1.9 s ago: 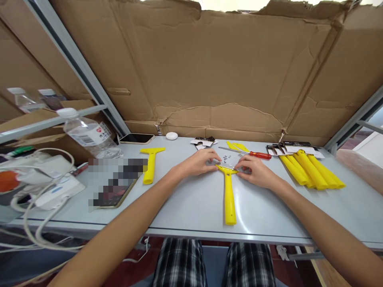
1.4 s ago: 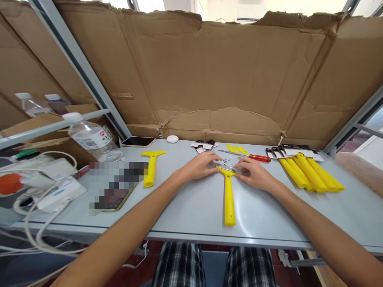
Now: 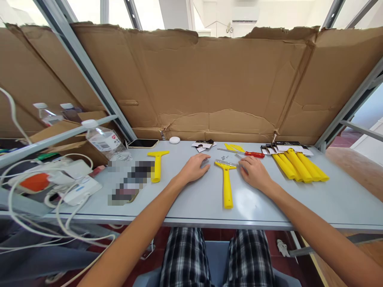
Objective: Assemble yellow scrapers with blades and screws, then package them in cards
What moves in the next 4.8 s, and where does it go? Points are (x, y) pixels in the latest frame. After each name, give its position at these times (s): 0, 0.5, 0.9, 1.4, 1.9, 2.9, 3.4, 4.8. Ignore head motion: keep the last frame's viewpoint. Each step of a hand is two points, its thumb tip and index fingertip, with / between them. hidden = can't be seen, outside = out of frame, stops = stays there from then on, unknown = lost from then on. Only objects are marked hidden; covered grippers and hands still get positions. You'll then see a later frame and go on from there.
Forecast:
yellow scraper cover plate: (238, 148) (238, 148) (238, 148) (236, 147) (233, 142) (225, 162) stops
left hand: (209, 165)/(211, 158) (209, 166)/(211, 164) (209, 166)/(212, 161) (210, 166)/(212, 161) (209, 166)/(212, 162) (216, 160)/(216, 161) (226, 171)/(224, 173) (219, 163)/(220, 157)
right hand: (242, 168)/(237, 165) (250, 161)/(248, 162) (250, 163)/(247, 163) (241, 148)/(243, 146) (236, 145)/(238, 143) (227, 163)/(229, 159) (223, 164)/(228, 158) (229, 167)/(231, 158)

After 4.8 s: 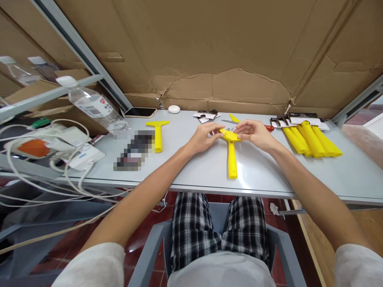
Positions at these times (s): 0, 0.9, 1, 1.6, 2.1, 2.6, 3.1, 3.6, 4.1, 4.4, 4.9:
right hand: (234, 139)/(237, 129) (234, 136)/(238, 132) (235, 135)/(238, 133) (239, 135)/(238, 135) (240, 136)/(239, 136) (239, 137)/(238, 137) (239, 138)/(239, 138) (243, 139)/(235, 139) stops

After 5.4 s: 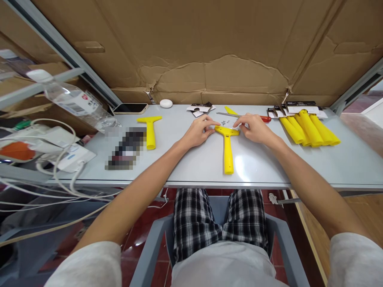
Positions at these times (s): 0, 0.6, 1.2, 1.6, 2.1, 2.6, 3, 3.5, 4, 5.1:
left hand: (213, 130)/(220, 126) (204, 130)/(208, 125) (205, 131)/(207, 126) (205, 131)/(207, 126) (207, 134)/(209, 124) stops
right hand: (241, 127)/(233, 129) (246, 125)/(240, 122) (245, 132)/(241, 122) (244, 132)/(240, 125) (240, 134)/(239, 125) (241, 135)/(239, 126) (242, 133)/(238, 125) (236, 118)/(229, 117) (233, 120)/(229, 121) (224, 127)/(223, 129)

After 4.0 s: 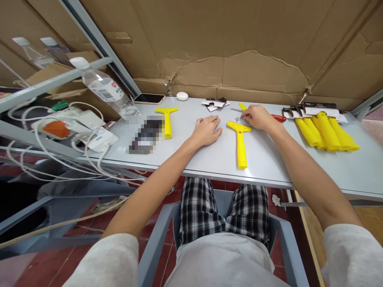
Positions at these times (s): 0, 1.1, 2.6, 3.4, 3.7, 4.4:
left hand: (220, 129)/(222, 121) (220, 129)/(224, 119) (220, 129)/(225, 122) (222, 130)/(227, 128) stops
right hand: (246, 117)/(241, 118) (237, 123)/(236, 125) (245, 123)/(235, 125) stops

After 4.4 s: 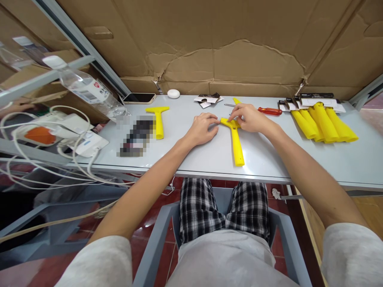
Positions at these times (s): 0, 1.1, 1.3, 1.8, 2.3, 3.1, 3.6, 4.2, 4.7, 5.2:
yellow scraper handle: (236, 142) (236, 142) (236, 142) (236, 142) (236, 142) (236, 142) (236, 142) (236, 142) (232, 141) (227, 133)
yellow scraper cover plate: (230, 124) (230, 124) (230, 124) (230, 124) (230, 124) (230, 124) (230, 124) (233, 124) (235, 123) (242, 126)
left hand: (217, 128)/(221, 125) (217, 128)/(221, 125) (217, 128)/(221, 124) (217, 128)/(221, 124) (215, 126)/(219, 123) (215, 127)/(219, 123) (214, 127)/(218, 123) (223, 125)/(227, 120) (239, 145)/(235, 146) (226, 139)/(224, 138)
right hand: (237, 119)/(227, 122) (236, 120)/(227, 123) (237, 120)/(227, 123) (245, 114)/(235, 111) (259, 125)/(251, 119) (248, 112)/(241, 109) (232, 113)/(229, 115) (249, 117)/(247, 119) (251, 119)/(249, 121) (251, 120)/(248, 122)

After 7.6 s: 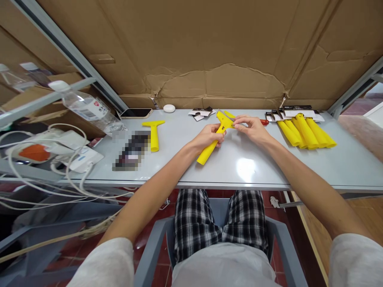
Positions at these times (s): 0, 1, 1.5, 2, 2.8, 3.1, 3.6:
yellow scraper cover plate: (226, 120) (223, 120) (222, 121) (215, 118) stops
red-handled screwdriver: (261, 121) (261, 121) (250, 122) (266, 106) (263, 108) (262, 110) (261, 110)
left hand: (224, 141)/(225, 133) (222, 140)/(221, 131) (221, 140)/(220, 131) (217, 136)/(215, 127) stops
right hand: (232, 127)/(232, 126) (247, 117)/(246, 116) (252, 125)/(251, 120) (273, 95)/(285, 93) (267, 99)/(279, 94) (266, 102)/(276, 96) (266, 102)/(276, 94)

